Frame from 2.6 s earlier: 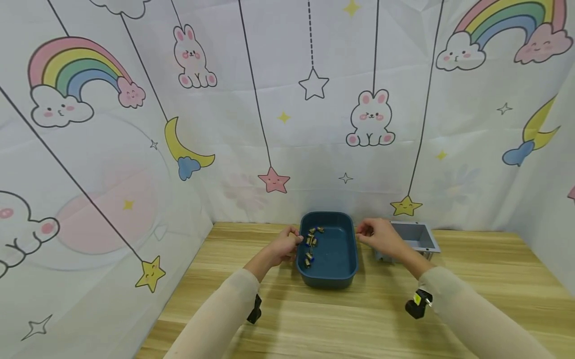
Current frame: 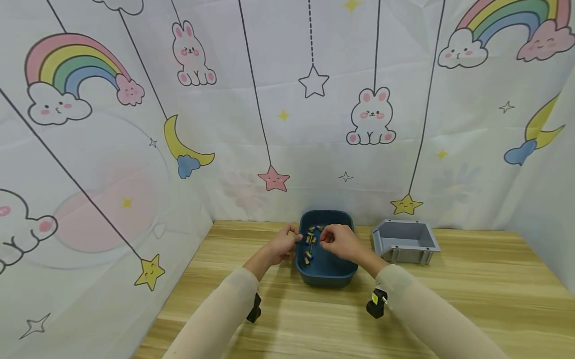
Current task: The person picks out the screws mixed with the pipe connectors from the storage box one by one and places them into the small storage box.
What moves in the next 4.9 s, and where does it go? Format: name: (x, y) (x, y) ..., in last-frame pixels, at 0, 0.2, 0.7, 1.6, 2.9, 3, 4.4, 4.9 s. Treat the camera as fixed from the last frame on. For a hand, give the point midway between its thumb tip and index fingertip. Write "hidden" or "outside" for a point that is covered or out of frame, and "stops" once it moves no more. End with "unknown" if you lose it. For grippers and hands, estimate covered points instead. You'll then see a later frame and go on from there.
right hand: (316, 242) (314, 241) (308, 240) (305, 240) (306, 249) stops

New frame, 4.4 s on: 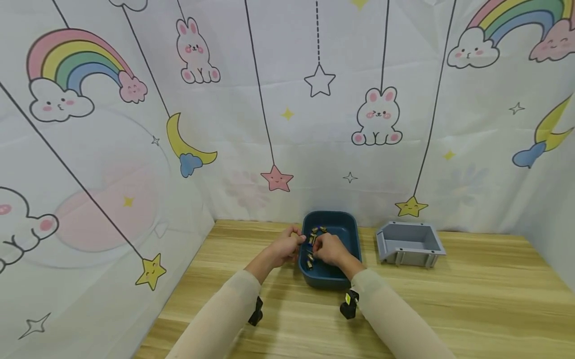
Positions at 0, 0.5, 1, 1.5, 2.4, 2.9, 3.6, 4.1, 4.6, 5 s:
small silver screw: hidden hidden hidden hidden hidden (313, 252) (313, 251) (316, 253) (318, 251) (326, 248)
right hand: (309, 253) (309, 253) (309, 253) (309, 253) (309, 253) (310, 251) (312, 251) (316, 252) (318, 251) (324, 247)

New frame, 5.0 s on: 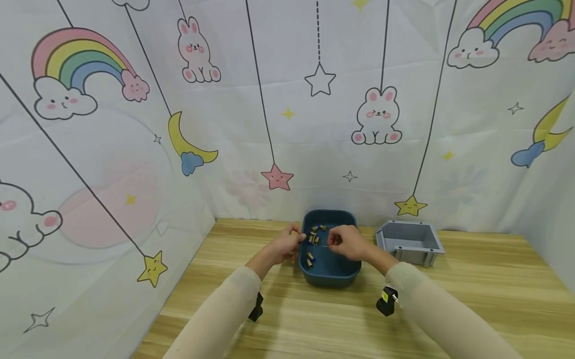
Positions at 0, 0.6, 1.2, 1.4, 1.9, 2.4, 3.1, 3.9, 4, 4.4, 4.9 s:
small silver screw: (325, 246) (332, 242) (340, 240) (343, 237) (353, 234) (362, 229) (372, 227) (383, 227) (384, 227) (389, 229) (397, 233)
right hand: (324, 246) (331, 243) (338, 240) (341, 238) (350, 234) (358, 230) (368, 228) (379, 229) (380, 229) (386, 230) (393, 233)

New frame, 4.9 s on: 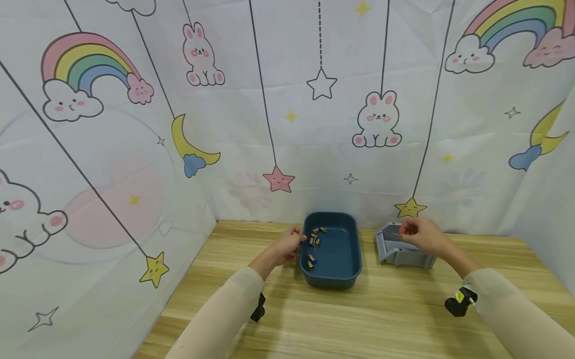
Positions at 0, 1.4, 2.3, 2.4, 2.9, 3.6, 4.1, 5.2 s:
right hand: (393, 235) (387, 239) (370, 237) (367, 236) (356, 235) (341, 238) (334, 240) (319, 241)

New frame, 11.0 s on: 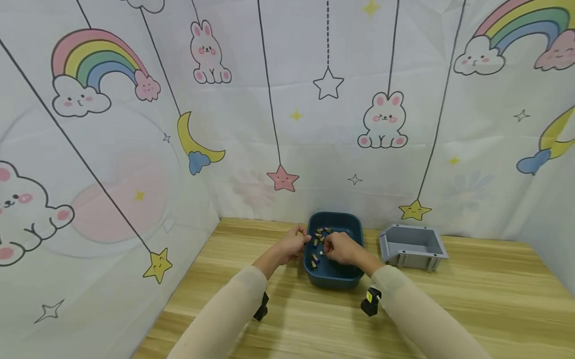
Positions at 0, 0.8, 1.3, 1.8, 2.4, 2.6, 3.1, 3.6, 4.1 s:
small silver screw: (323, 252) (330, 253) (337, 252) (341, 252) (350, 247) (352, 244) (357, 241) (368, 237) (378, 236)
right hand: (322, 252) (328, 252) (334, 252) (338, 251) (348, 246) (350, 243) (355, 241) (364, 236) (374, 234)

